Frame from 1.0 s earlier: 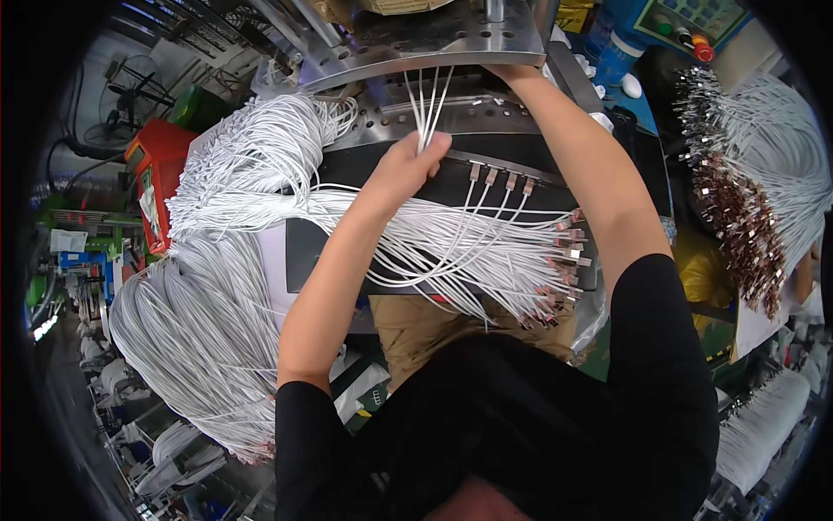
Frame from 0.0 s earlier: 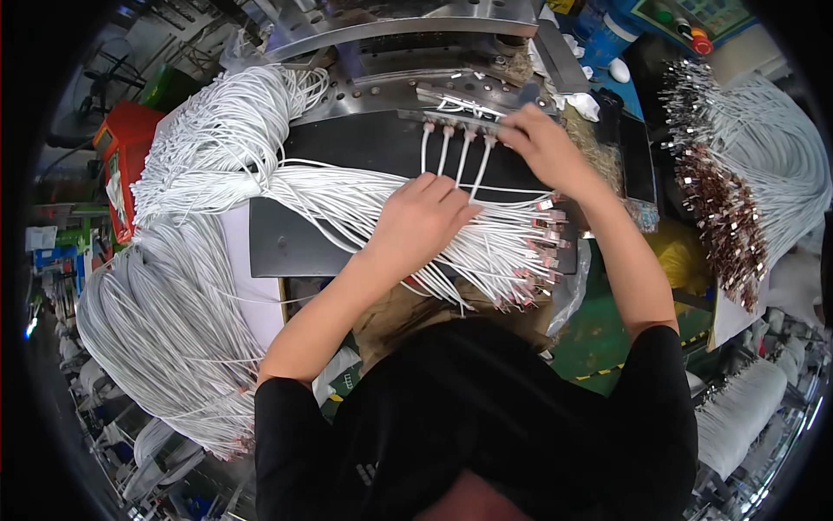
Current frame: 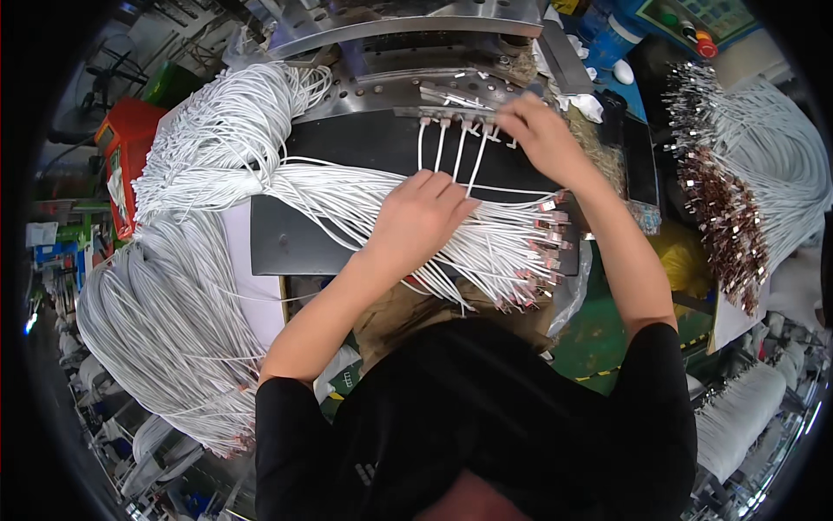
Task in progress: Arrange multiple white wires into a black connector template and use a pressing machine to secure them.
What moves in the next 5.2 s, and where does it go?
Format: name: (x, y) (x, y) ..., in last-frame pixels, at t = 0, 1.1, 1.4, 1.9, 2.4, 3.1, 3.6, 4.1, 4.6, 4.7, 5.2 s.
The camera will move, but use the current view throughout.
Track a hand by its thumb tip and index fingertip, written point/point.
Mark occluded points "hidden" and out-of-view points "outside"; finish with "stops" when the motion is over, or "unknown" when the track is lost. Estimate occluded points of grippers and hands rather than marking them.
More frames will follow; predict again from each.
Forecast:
set of four white cables with connectors: (450, 156) (417, 102) (423, 94) (413, 87) (417, 103) stops
white plastic comb-shaped runner: (476, 126) (476, 126) (476, 126) (476, 126) (476, 126) (476, 126) (476, 126) (617, 234) hidden hidden hidden
small bunch of white cables with connectors: hidden hidden hidden hidden hidden hidden hidden hidden (481, 179) (474, 162) (442, 123)
left hand: (469, 209)/(462, 201) (405, 52)/(400, 24) (401, 47)/(396, 21) (386, 56)/(379, 28) (338, 276)/(356, 284) (350, 263)/(372, 265) (390, 291)/(401, 296) (375, 200)/(373, 171) (476, 196)/(468, 171) (479, 173)/(470, 150) (365, 140)/(354, 139)
right hand: (499, 127)/(498, 113) (415, 55)/(428, 20) (435, 55)/(441, 37) (502, 91)/(499, 77) (539, 296)/(543, 278) (562, 282)/(564, 267) (621, 219)/(602, 235) (617, 223)/(606, 220) (507, 213)/(526, 165) (500, 182)/(508, 124) (511, 160)/(512, 142)

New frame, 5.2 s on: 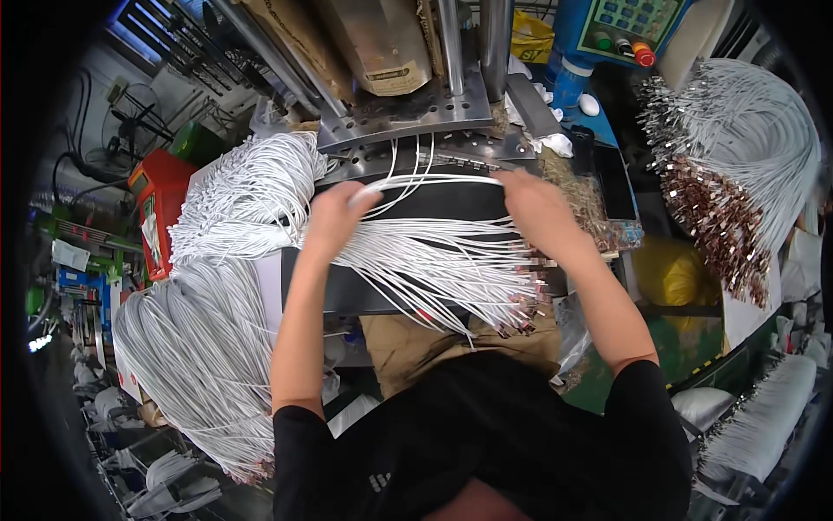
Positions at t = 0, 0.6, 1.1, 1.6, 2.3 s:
small bunch of white cables with connectors: (436, 180) (440, 211) (466, 226) (435, 204) (448, 214)
left hand: (376, 199)/(367, 198) (413, 212)/(404, 217) (471, 241)/(485, 251) (442, 180)/(452, 178) (470, 202)/(467, 210)
right hand: (496, 203)/(496, 189) (467, 219)/(460, 203) (483, 182)/(476, 170) (489, 204)/(490, 190) (484, 178)/(467, 175)

